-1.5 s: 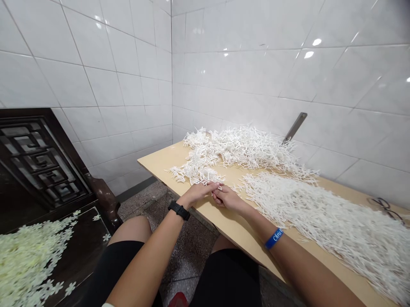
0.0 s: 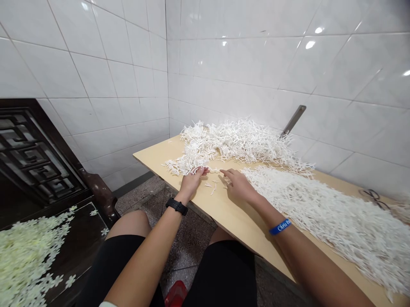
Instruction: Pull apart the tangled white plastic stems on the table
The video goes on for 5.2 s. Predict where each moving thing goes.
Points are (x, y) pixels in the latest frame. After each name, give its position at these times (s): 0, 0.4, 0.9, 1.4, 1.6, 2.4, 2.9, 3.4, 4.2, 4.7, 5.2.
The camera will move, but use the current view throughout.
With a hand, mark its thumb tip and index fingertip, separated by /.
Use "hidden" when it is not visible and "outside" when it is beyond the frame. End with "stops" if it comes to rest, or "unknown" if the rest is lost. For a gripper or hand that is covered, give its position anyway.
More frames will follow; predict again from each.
small bunch of white plastic stems: (204, 169) (201, 169) (207, 175) (211, 178) (213, 181) (214, 180) (215, 180) (213, 181) (213, 180) (214, 181) (208, 181)
left hand: (205, 167)/(206, 169) (202, 169)/(206, 171) (206, 179)/(207, 187) (208, 180)/(206, 188) (209, 181)/(207, 189) (209, 183)/(209, 191) (209, 181)/(207, 189) (210, 182)/(210, 190) (213, 180)/(215, 185) (220, 184)/(224, 177) (210, 172)/(210, 182)
right hand: (229, 183)/(219, 171) (213, 192)/(206, 180) (219, 184)/(213, 169) (211, 186)/(207, 174) (213, 184)/(210, 177) (214, 182)/(212, 182) (212, 188)/(209, 182) (215, 184)/(209, 177) (215, 180)/(215, 188) (212, 189)/(218, 196) (205, 186)/(216, 196)

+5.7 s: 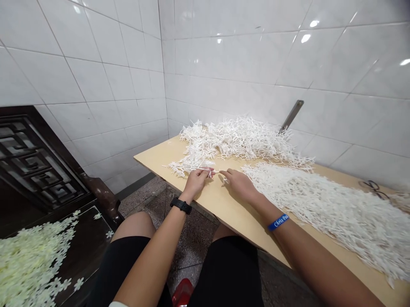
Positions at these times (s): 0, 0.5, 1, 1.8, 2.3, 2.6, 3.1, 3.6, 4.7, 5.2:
small bunch of white plastic stems: (209, 172) (213, 171) (210, 177) (212, 174) (201, 171) (205, 170) (200, 168) (205, 169) (213, 173) (212, 174)
left hand: (210, 168)/(213, 171) (214, 169)/(220, 174) (209, 167)/(212, 178) (218, 173)/(223, 169) (204, 164)/(212, 172) (207, 166)/(213, 164) (204, 164)/(209, 173) (203, 165)/(208, 166) (219, 180)/(218, 182) (213, 173)/(213, 170)
right hand: (228, 181)/(220, 174) (223, 174)/(218, 176) (209, 184)/(212, 195) (211, 176)/(213, 183) (207, 185)/(213, 194) (223, 177)/(217, 179) (208, 184)/(211, 195) (219, 183)/(211, 179) (221, 177)/(218, 180) (221, 172)/(218, 179)

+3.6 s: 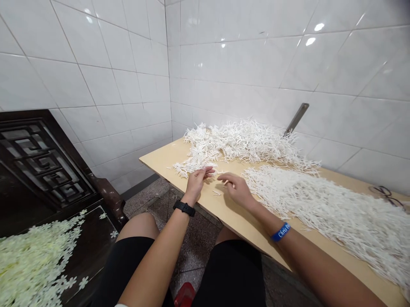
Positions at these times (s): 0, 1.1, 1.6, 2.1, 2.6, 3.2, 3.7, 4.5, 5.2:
small bunch of white plastic stems: (209, 171) (217, 176) (215, 176) (219, 173) (212, 173) (214, 181) (221, 179) (218, 182) (208, 177)
left hand: (206, 167)/(212, 168) (222, 182)/(221, 184) (217, 175)/(216, 172) (213, 172)/(214, 167) (215, 172)/(219, 167) (220, 178)/(226, 175) (222, 177)/(225, 182) (220, 180)/(221, 181) (208, 167)/(212, 177)
right hand: (223, 185)/(214, 182) (225, 180)/(222, 183) (224, 174)/(221, 181) (227, 172)/(225, 177) (215, 181)/(212, 189) (218, 179)/(217, 182) (222, 175)/(222, 177) (209, 187)/(213, 196) (209, 190)/(217, 200)

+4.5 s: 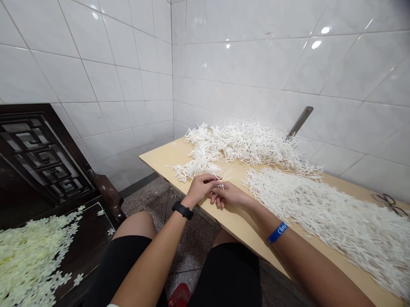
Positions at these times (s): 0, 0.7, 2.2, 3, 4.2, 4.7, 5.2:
small bunch of white plastic stems: (218, 183) (208, 178) (219, 176) (214, 174) (212, 171) (212, 175) (215, 173)
large tangled clump of white plastic stems: (201, 162) (201, 162) (201, 162) (201, 162) (202, 145) (211, 133) (219, 124)
left hand: (220, 181)/(221, 183) (209, 168)/(212, 178) (222, 181)/(224, 188) (218, 176)/(220, 181) (208, 149)/(209, 152) unknown
right hand: (208, 188)/(213, 198) (209, 191)/(216, 202) (219, 180)/(220, 192) (238, 179)/(233, 178) (220, 199)/(225, 203) (219, 210)/(225, 212) (219, 208)/(223, 211)

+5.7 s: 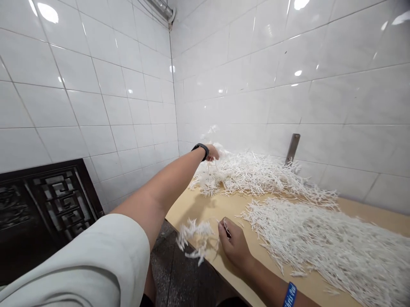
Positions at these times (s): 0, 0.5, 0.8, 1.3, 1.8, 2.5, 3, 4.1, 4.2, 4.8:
small bunch of white plastic stems: (197, 238) (206, 219) (212, 235) (221, 249) (214, 215) (208, 227) (207, 229) (224, 249) (219, 249) (207, 234)
large tangled clump of white plastic stems: (210, 169) (217, 182) (212, 184) (208, 191) stops
left hand: (221, 151)/(218, 150) (212, 174)/(215, 170) (203, 175)/(204, 172) (219, 242)/(221, 232) (211, 208)/(208, 217) (208, 222)/(210, 218) (206, 233)/(206, 225) (217, 243)/(215, 252) (215, 239)/(215, 246) (202, 223)/(205, 228)
right hand: (220, 225)/(226, 237) (222, 218)/(220, 224) (224, 216)/(223, 219) (225, 214)/(224, 215) (225, 217)/(226, 207) (215, 228)/(213, 219) (218, 230)/(211, 220) (233, 210)/(233, 216) (238, 207)/(238, 211) (210, 234)/(209, 230)

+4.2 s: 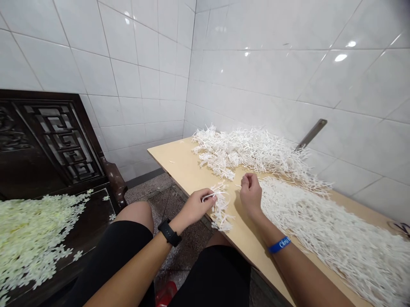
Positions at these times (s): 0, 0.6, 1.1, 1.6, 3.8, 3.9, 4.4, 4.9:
small bunch of white plastic stems: (220, 206) (210, 193) (214, 197) (212, 198) (253, 191) (251, 187) (267, 195) (340, 179)
white plastic stem sprig: hidden hidden hidden hidden (226, 215) (223, 219) (236, 217) hidden
left hand: (218, 198)/(216, 204) (208, 184)/(210, 188) (180, 171)/(195, 169) (217, 197)/(209, 173) (239, 191)/(248, 189) (242, 196)/(247, 195) (235, 217)/(225, 235) unknown
right hand: (243, 177)/(242, 181) (212, 194)/(212, 191) (216, 192)/(216, 197) (220, 192)/(220, 200) (261, 171)/(257, 175) (261, 170)/(257, 173) (252, 184)/(262, 188) (336, 161)/(357, 169)

